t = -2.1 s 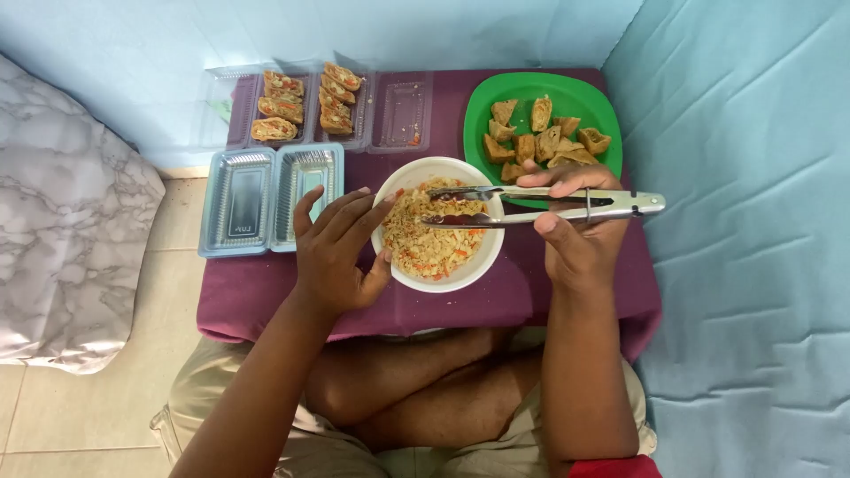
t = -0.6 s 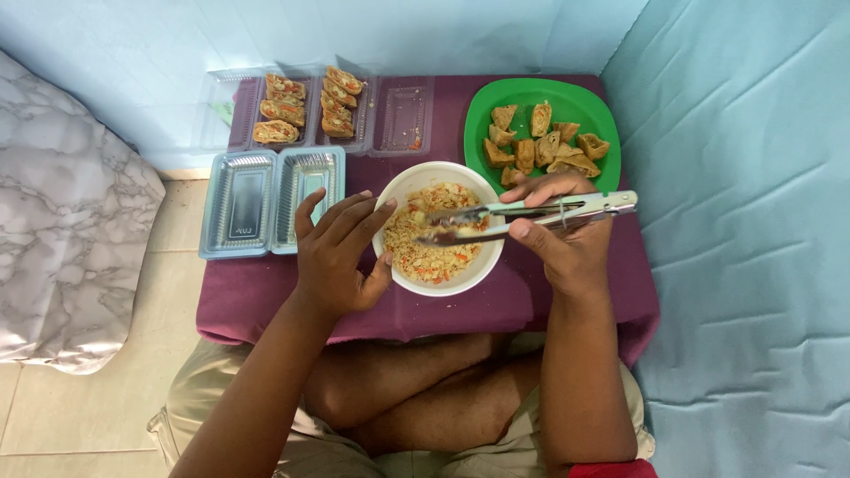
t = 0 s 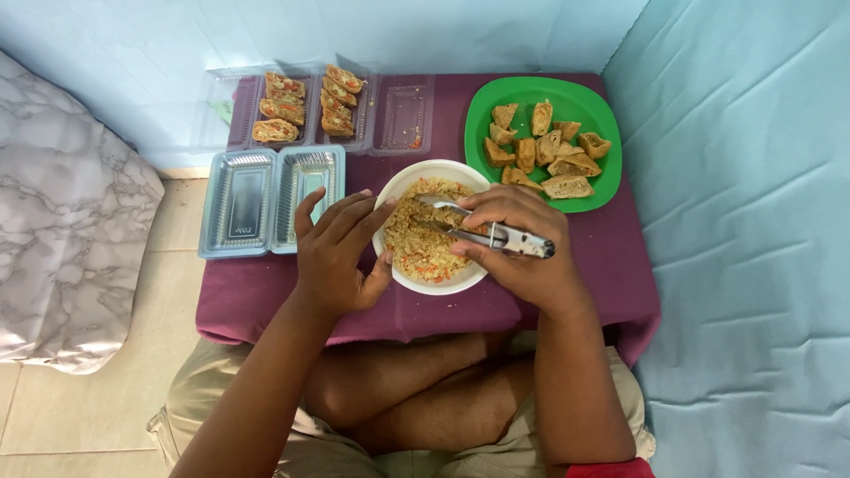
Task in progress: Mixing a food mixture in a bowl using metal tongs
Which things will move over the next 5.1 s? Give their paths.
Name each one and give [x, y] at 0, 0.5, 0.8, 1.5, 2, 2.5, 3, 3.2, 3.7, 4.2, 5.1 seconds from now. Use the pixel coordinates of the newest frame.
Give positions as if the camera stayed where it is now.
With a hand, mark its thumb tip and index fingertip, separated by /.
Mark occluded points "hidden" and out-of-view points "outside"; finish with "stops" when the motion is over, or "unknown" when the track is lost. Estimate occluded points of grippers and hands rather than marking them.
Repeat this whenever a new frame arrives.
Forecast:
metal tongs: [489, 231] [526, 242] [508, 248] [485, 244] [484, 245] [496, 251] [476, 254] [478, 256] [479, 249] [490, 244] [513, 256]
right hand: [451, 243]/[468, 227] [482, 263]/[501, 234] [470, 266]/[485, 239] [458, 256]/[454, 243] [461, 256]/[456, 246] [459, 266]/[471, 244] [449, 260]/[447, 250] [451, 264]/[450, 253] [451, 249]/[447, 239] [461, 249]/[465, 234] [467, 275]/[486, 243]

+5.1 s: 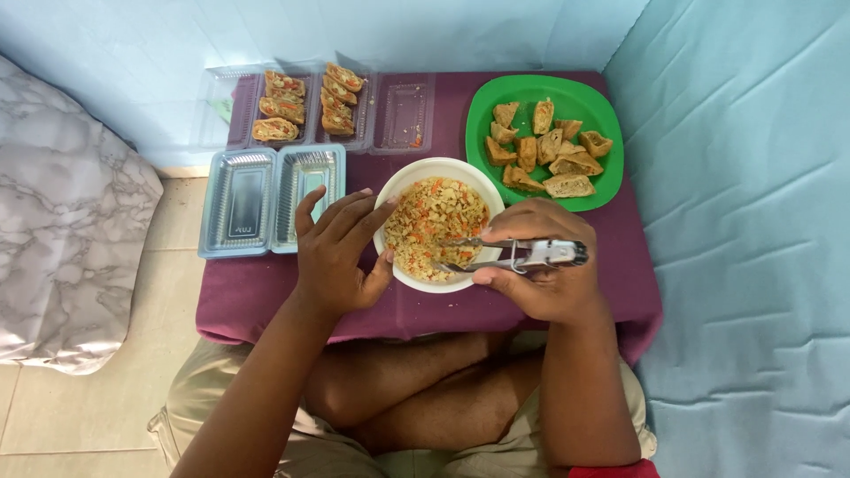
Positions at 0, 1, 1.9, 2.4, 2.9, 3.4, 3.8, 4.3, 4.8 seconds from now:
metal tongs: [513, 255] [483, 246] [492, 242] [488, 241] [485, 245] [488, 252] [497, 243] [476, 243] [485, 245]
right hand: [466, 274]/[485, 242] [449, 254]/[457, 236] [457, 250]/[466, 233] [458, 248]/[461, 231] [457, 249]/[458, 234] [455, 259]/[460, 246] [466, 247]/[472, 236] [445, 245]/[450, 234] [453, 256]/[458, 240]

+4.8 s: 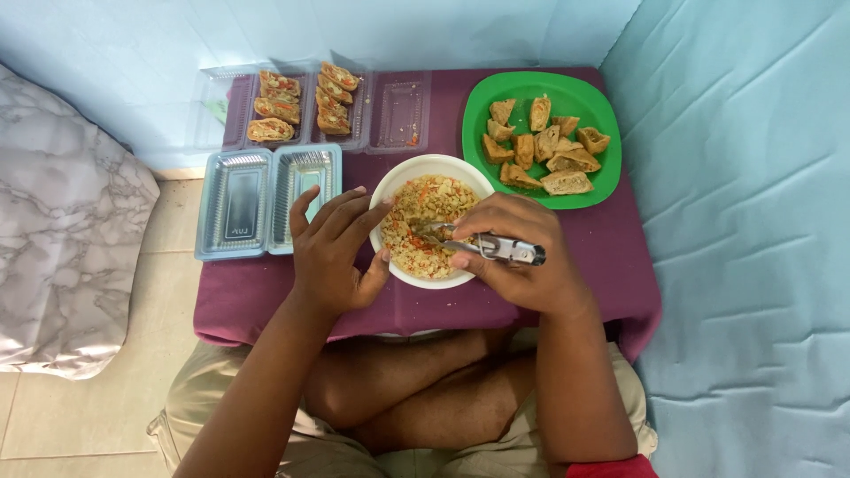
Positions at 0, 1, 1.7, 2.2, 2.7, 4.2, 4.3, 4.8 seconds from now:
metal tongs: [481, 243] [479, 229] [476, 231] [498, 224] [497, 228] [489, 232] [495, 240] [493, 243]
left hand: [389, 251]/[395, 199] [393, 245]/[391, 206] [402, 256]/[357, 196] [396, 239]/[367, 202] [395, 249]/[366, 189] [395, 252]/[369, 213] stops
right hand: [449, 254]/[454, 238] [448, 248]/[466, 210] [462, 248]/[453, 212] [461, 234]/[469, 202] [461, 242]/[474, 213] [468, 240]/[465, 224] [465, 250]/[467, 230] [466, 251]/[467, 233]

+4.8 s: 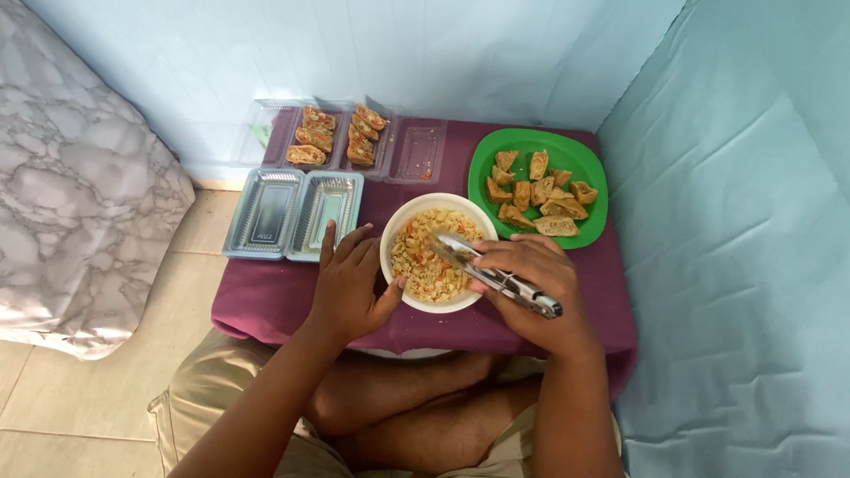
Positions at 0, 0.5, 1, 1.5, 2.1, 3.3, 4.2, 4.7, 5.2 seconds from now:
metal tongs: [495, 276] [478, 276] [472, 283] [488, 277] [491, 273] [494, 272] [480, 283] [501, 264] [490, 252]
left hand: [407, 278]/[389, 241] [407, 278]/[389, 242] [407, 277]/[389, 244] [407, 278]/[389, 245] [408, 277]/[388, 246] [407, 278]/[390, 246] [406, 278]/[389, 247] [404, 281]/[390, 245] [403, 258]/[398, 230]
right hand: [471, 281]/[474, 265] [453, 283]/[455, 268] [450, 292]/[453, 276] [463, 283]/[471, 270] [475, 274]/[474, 263] [471, 278]/[472, 270] [459, 295]/[454, 278] [471, 269]/[482, 254] [457, 265]/[471, 235]

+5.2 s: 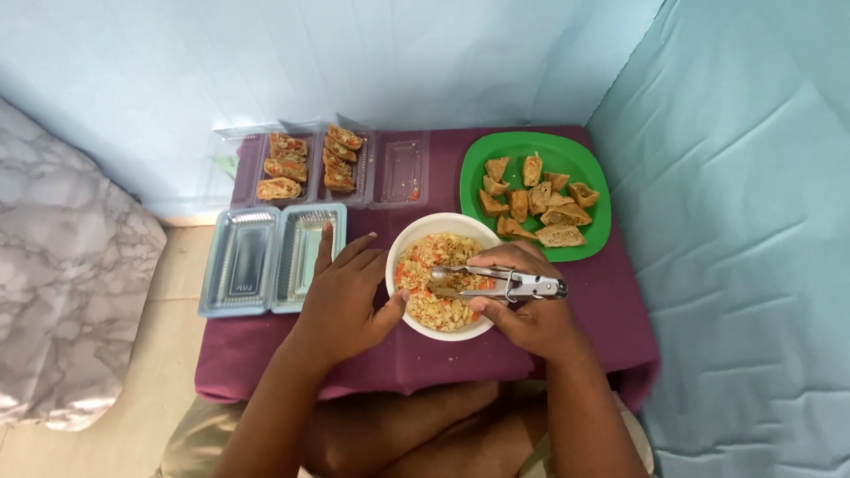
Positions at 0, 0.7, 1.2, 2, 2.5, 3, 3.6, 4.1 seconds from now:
metal tongs: [499, 283] [501, 269] [503, 269] [509, 268] [494, 271] [498, 286] [515, 284] [526, 293]
left hand: [404, 293]/[394, 260] [434, 332]/[400, 270] [437, 324]/[403, 271] [412, 302]/[403, 263] [399, 296]/[387, 275] [394, 294]/[382, 278] [404, 292]/[394, 282] [408, 294]/[396, 273]
right hand: [465, 301]/[476, 264] [468, 276]/[488, 238] [468, 276]/[476, 240] [479, 277]/[487, 249] [468, 286]/[478, 259] [471, 296]/[484, 273] [485, 290]/[499, 267] [488, 305]/[502, 269]

